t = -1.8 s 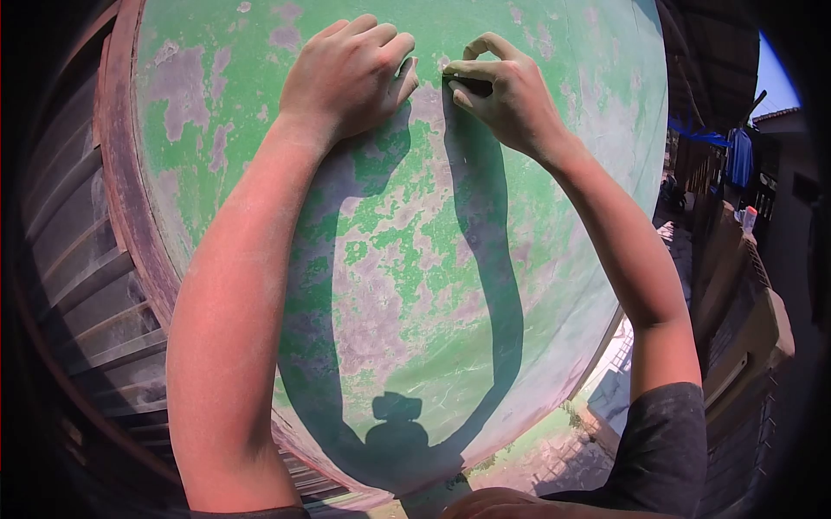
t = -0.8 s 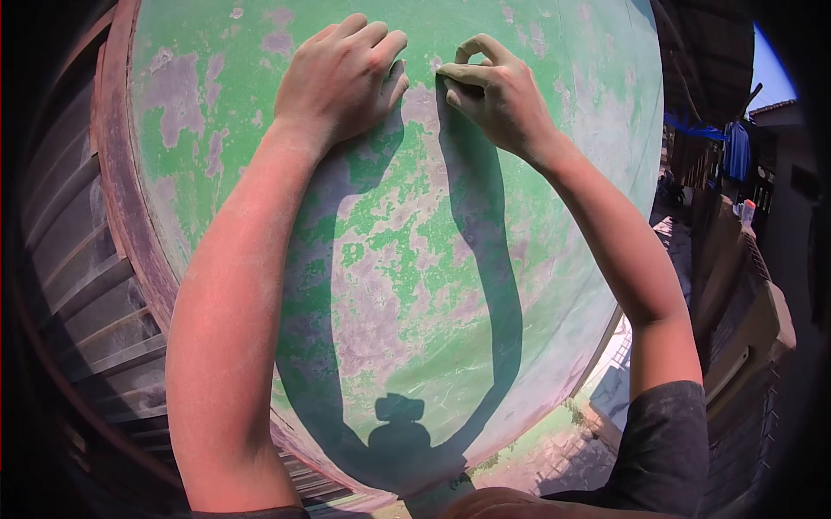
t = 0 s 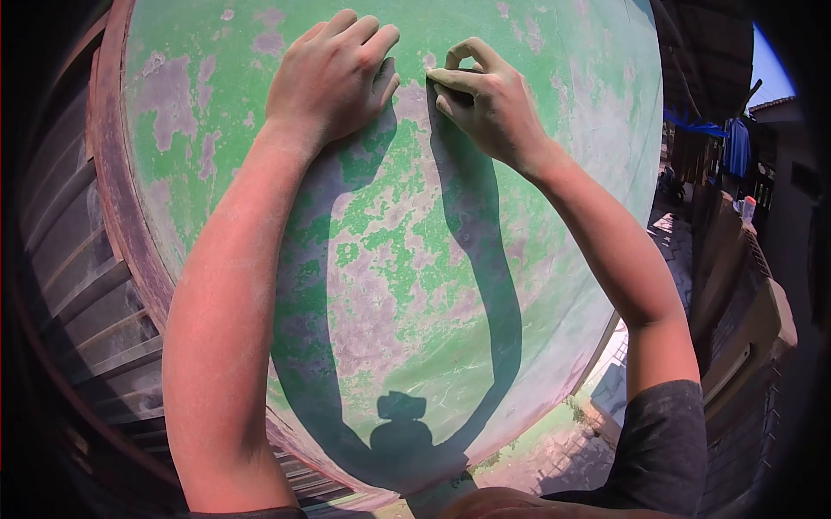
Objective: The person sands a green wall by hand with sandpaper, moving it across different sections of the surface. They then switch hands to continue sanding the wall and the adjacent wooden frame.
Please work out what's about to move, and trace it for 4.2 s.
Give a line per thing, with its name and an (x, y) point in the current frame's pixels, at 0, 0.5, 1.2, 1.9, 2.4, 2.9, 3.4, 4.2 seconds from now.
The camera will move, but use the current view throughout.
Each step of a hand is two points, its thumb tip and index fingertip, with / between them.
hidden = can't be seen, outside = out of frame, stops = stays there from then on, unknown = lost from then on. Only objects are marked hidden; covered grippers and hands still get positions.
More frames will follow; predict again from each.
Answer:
folded brown sandpaper: (454, 95) (456, 90) (455, 92) (464, 79) (460, 97) (445, 113) (441, 108) (446, 97)

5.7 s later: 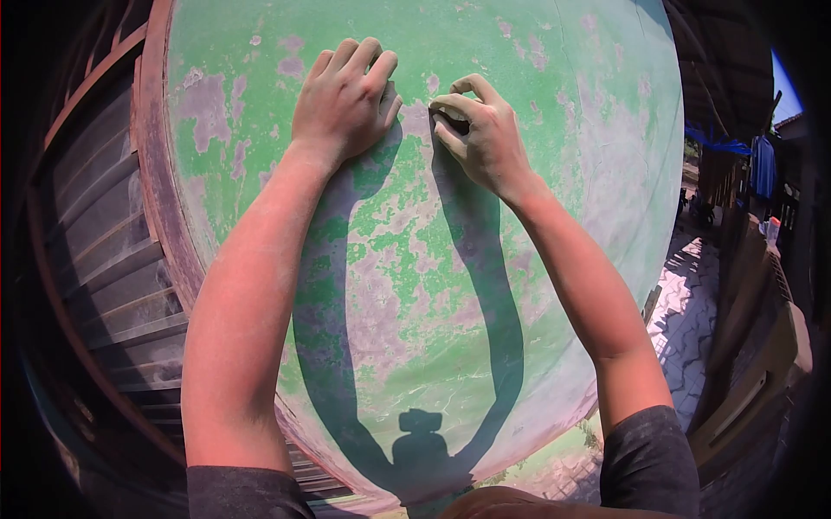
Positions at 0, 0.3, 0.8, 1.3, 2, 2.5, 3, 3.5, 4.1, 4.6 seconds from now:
folded brown sandpaper: (453, 122) (467, 113) (445, 126) (460, 125) (391, 95) (415, 116) (385, 67) (392, 103) (397, 99) (381, 79)
left hand: (387, 92)/(385, 67) (388, 93)/(384, 67) (390, 90)/(383, 65) (445, 82)/(449, 86) (395, 111)/(393, 88) (404, 151)/(429, 107) (398, 95)/(400, 66) (402, 126)/(382, 120) (395, 113)/(363, 120) (386, 101)/(360, 111)
right hand: (440, 124)/(434, 105) (444, 117)/(442, 100) (433, 121)/(431, 104) (451, 68)/(435, 79) (472, 91)/(471, 68) (476, 92)/(477, 58) (477, 96)/(477, 61) (481, 89)/(486, 55) (485, 84)/(494, 52) (488, 85)/(500, 52)

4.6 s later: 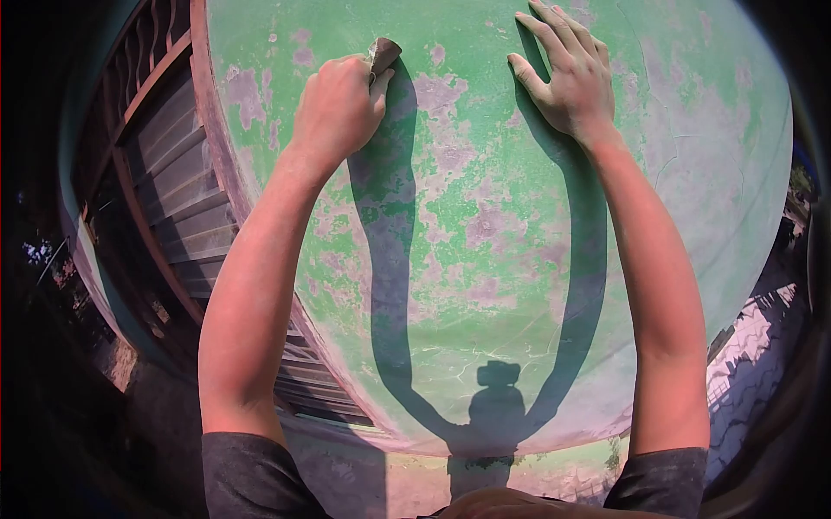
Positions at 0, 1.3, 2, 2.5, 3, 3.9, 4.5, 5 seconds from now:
folded brown sandpaper: (383, 56) (348, 98) (386, 90) (332, 71) (353, 101) (321, 95) (325, 99) (443, 83)
left hand: (387, 78)/(367, 88) (351, 121)/(329, 132) (370, 101)/(346, 113) (340, 89)/(321, 103) (339, 112)/(324, 119) (325, 114)/(313, 123) (328, 121)/(315, 131) (434, 100)/(409, 110)
right hand: (512, 49)/(521, 9) (524, 42)/(540, 1) stops

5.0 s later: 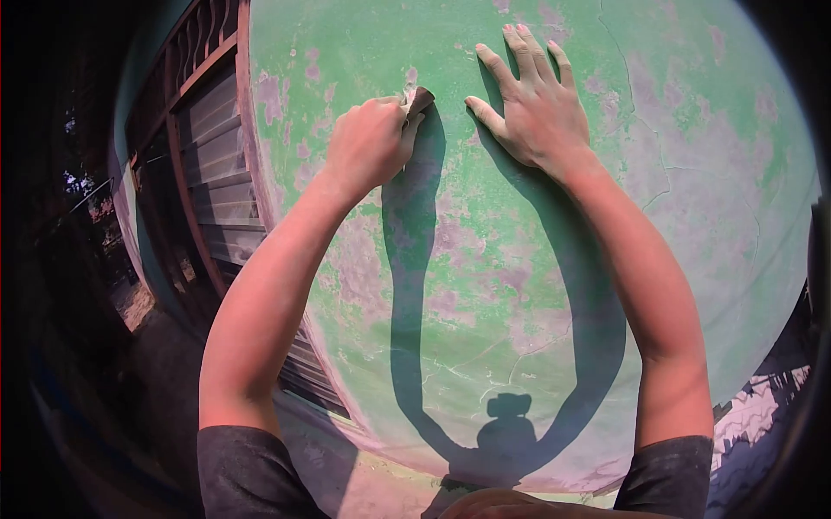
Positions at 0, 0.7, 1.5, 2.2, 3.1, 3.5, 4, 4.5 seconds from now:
folded brown sandpaper: (417, 103) (360, 176) (375, 228) (337, 289) (398, 321) (473, 132) (477, 43) (480, 45)
left hand: (405, 117)/(386, 125) (380, 186)/(367, 195) (379, 224)/(370, 228) (350, 290)/(342, 303) (392, 310)/(401, 311) (402, 187)/(368, 153) (401, 75)/(378, 37) (399, 91)/(382, 47)
right hand: (474, 96)/(482, 44) (455, 153)/(448, 120) (431, 176)/(421, 148) (428, 205)/(418, 183) (393, 338)/(369, 279) (463, 153)/(460, 92) (478, 46)/outside (459, 75)/(454, 21)

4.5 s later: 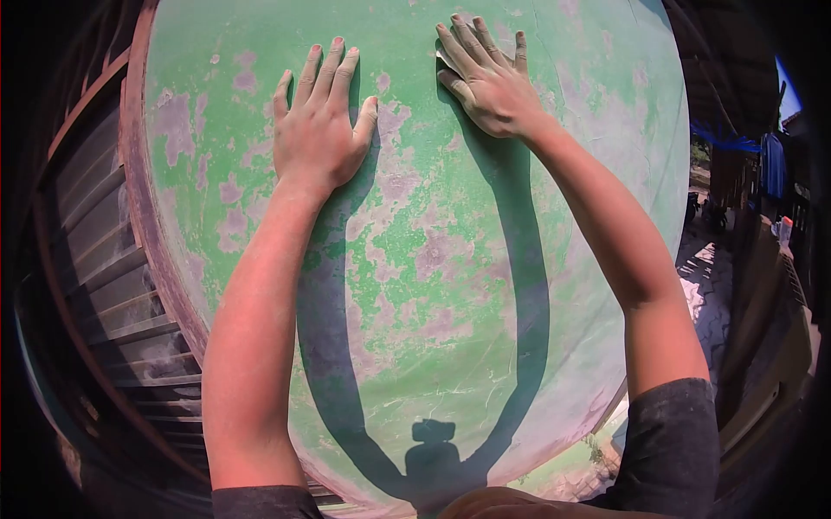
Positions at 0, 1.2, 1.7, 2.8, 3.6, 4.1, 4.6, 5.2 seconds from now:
folded brown sandpaper: (454, 54) (510, 54) (484, 43) (434, 44) (383, 33) (385, 24) outside (347, 3)
left hand: (367, 99)/(352, 49) (364, 103)/(352, 58) (363, 105)/(351, 62) (339, 96)/(336, 45) (284, 89)/(273, 40) (278, 98)/(269, 49) (276, 99)/(266, 52) (273, 99)/(265, 56)
right hand: (428, 83)/(428, 29) (460, 46)/(477, 17) (473, 58)/(468, 29) (430, 82)/(409, 49) (374, 51)/(360, 26) (374, 42)/(355, 23) outside (334, 26)/(322, 1)

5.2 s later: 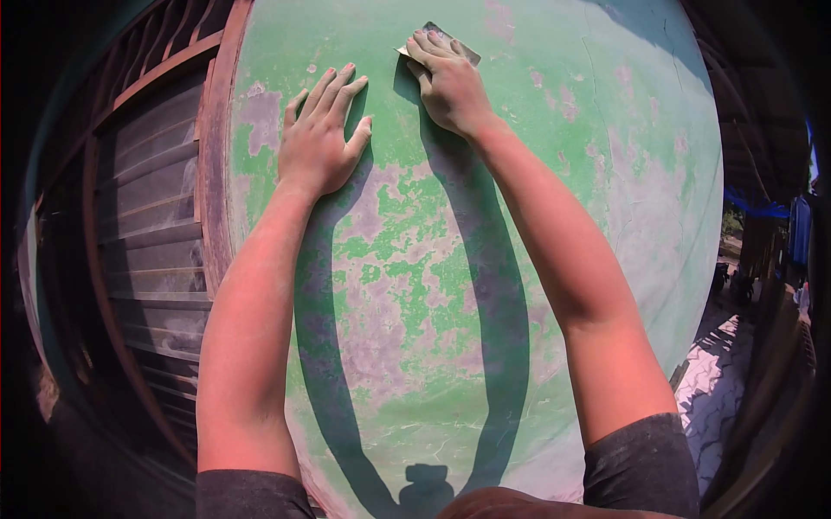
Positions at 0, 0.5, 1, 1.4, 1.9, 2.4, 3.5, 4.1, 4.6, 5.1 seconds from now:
folded brown sandpaper: (438, 47) (449, 75) (465, 74) (491, 79) (553, 71) (611, 100) (635, 169) (672, 151) (678, 144) (696, 181)
left hand: (363, 120)/(361, 79) (360, 120)/(358, 79) (358, 120)/(357, 81) (345, 124)/(342, 83) (346, 123)/(339, 74) (434, 96)/(442, 52) (555, 139)/(550, 93) (573, 120)/(577, 83) (643, 146)/(645, 113) unknown
right hand: (424, 66)/(415, 40) (438, 88)/(427, 59) (449, 86)/(439, 64) (481, 89)/(469, 67) (548, 87)/(534, 71) (602, 114)/(601, 102) (639, 192)/(632, 158) (672, 168)/(662, 147) (679, 168)/(670, 145) (693, 199)/(690, 179)

